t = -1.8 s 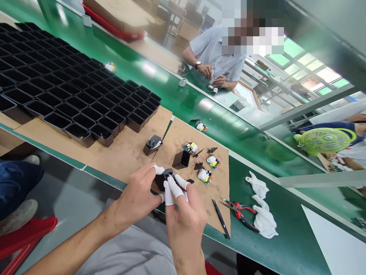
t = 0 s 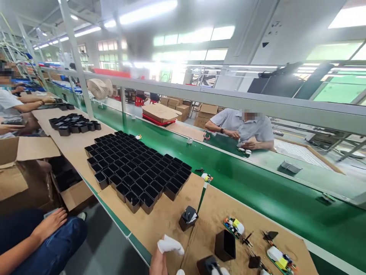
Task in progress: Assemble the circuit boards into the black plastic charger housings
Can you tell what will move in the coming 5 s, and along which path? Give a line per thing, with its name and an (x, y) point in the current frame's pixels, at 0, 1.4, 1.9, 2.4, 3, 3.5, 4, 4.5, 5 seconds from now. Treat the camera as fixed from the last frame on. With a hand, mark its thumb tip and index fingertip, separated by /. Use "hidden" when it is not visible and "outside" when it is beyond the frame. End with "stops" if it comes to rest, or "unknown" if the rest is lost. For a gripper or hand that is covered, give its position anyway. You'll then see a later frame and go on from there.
circuit board with attached plug cap: (207, 178) hidden hidden (206, 204) (205, 209) (203, 214) stops

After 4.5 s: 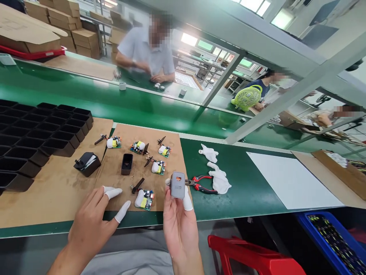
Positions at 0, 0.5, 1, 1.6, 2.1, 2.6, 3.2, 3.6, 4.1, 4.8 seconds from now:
black charger with plug cap: (178, 185) (172, 191) (174, 189) (173, 186) (164, 189) (158, 191) (162, 190) (175, 182) (168, 172) (154, 184)
right hand: (184, 188)/(177, 181) (168, 195)/(180, 186) (167, 197)/(179, 189) (173, 196)/(168, 189) (174, 203)/(170, 190) (172, 200)/(171, 188) (173, 194)/(175, 188) (179, 184)/(177, 177) (175, 180)/(174, 173) (169, 197)/(166, 188)

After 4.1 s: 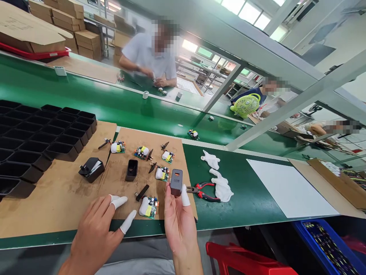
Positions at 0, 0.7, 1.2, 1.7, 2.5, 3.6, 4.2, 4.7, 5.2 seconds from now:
black charger with plug cap: (176, 182) (165, 196) (163, 198) (181, 185) (172, 121) (140, 106) stops
black plastic charger housing: (132, 170) (132, 170) (132, 170) (132, 170) (132, 170) (127, 191) (146, 171) (151, 173) (148, 176)
circuit board with attached plug cap: (118, 147) (118, 147) (118, 147) (118, 147) (118, 147) (119, 143) (170, 154) (164, 170) (158, 174)
left hand: (118, 210)/(122, 205) (125, 208)/(124, 202) (126, 207)/(124, 201) (122, 209)/(124, 204) (112, 200)/(111, 190) (132, 200)/(123, 181) (149, 183)/(144, 160) (153, 181)/(153, 158) (151, 185)/(152, 158)
right hand: (179, 189)/(178, 181) (174, 207)/(172, 197) (171, 204)/(172, 198) (187, 189)/(183, 183) (168, 121)/(169, 113) (120, 152)/(119, 143) (171, 158)/(172, 140) (166, 189)/(166, 156) (157, 190)/(161, 160)

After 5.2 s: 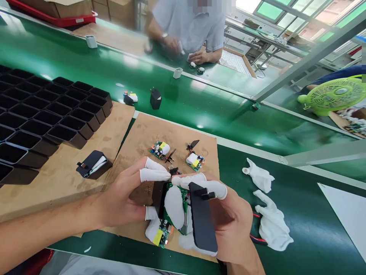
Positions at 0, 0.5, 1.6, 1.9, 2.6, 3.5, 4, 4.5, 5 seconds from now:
black plastic charger housing: (161, 198) (159, 195) (160, 194) (166, 195) (159, 195) (165, 189) (163, 187) (159, 179) (188, 208)
circuit board with attached plug cap: (178, 208) (175, 204) (172, 198) (194, 212) (174, 202) (171, 188) (170, 185) (168, 180) hidden
left hand: (163, 211)/(172, 178) (162, 203)/(173, 176) (166, 205)/(172, 177) (167, 209)/(174, 180) (162, 204)/(174, 178) (172, 214)/(172, 174) (174, 205)/(170, 177) (168, 196)/(162, 162) (187, 257)/(173, 196)
right hand: (172, 239)/(186, 186) (175, 223)/(190, 184) (166, 228)/(182, 181) (202, 252)/(208, 187) (170, 231)/(186, 185) (173, 194)/(168, 170) (158, 195)/(168, 169) (165, 213)/(178, 188) (205, 216)/(184, 189)

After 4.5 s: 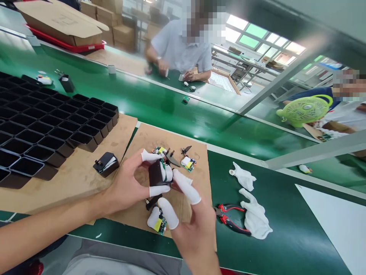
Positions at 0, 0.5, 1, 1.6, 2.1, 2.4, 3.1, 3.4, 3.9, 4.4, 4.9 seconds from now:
black plastic charger housing: (158, 174) (182, 195) (196, 210) (192, 212) (157, 213) (164, 220) (157, 217) (159, 219) (157, 218) (150, 216) (149, 217)
black tweezers: hidden (207, 241) (207, 241) (207, 241) (204, 238) (200, 240) (202, 272) (200, 265) (182, 244) (175, 245) (175, 246)
left hand: (166, 186)/(161, 159) (180, 216)/(170, 180) (200, 232)/(186, 199) (203, 244)/(183, 201) (159, 229)/(151, 206) (170, 241)/(154, 200) (159, 235)/(150, 193) (164, 233)/(153, 197) (158, 225)/(155, 201) (149, 222)/(147, 202) (148, 224)/(146, 202)
right hand: (164, 197)/(173, 172) (194, 196)/(178, 181) (195, 214)/(177, 196) (195, 215)/(177, 201) (204, 232)/(198, 227) (198, 233)/(194, 237) (193, 259)/(180, 253) (194, 251)/(179, 256) (178, 235)/(166, 220) (166, 232)/(155, 220) (167, 234)/(155, 239)

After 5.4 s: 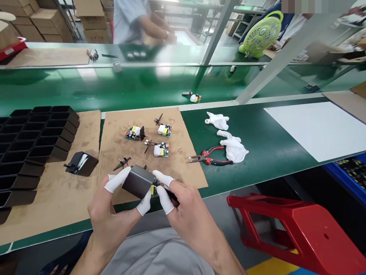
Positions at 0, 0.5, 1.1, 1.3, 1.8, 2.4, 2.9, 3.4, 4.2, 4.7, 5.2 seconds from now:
black plastic charger housing: (139, 183) (133, 180) (108, 176) (118, 177) (120, 179) (119, 179) (116, 180) (117, 178) (116, 179) (113, 178) (112, 181)
circuit board with attached plug cap: hidden hidden (104, 174) (122, 176) (120, 178) (121, 179) (119, 180) hidden hidden hidden hidden
black tweezers: (170, 195) (186, 170) (183, 170) stops
left hand: (142, 189)/(127, 170) (133, 183)/(126, 164) (116, 181)/(98, 172) (120, 189)/(104, 176) (119, 189)/(117, 180) (117, 188)/(116, 182) (123, 189)/(121, 184) (119, 189)/(121, 182) (115, 187)/(115, 185) (110, 194)/(109, 187) (111, 197)/(113, 188)
right hand: (162, 189)/(149, 180) (182, 167)/(175, 159) (134, 187)/(130, 181) (121, 183)/(123, 170) (121, 188)/(118, 173) (121, 184)/(122, 181) (110, 180)/(108, 160) (112, 179)/(108, 178) (117, 184)/(120, 193) (123, 188)/(119, 197) (125, 193)/(120, 201)

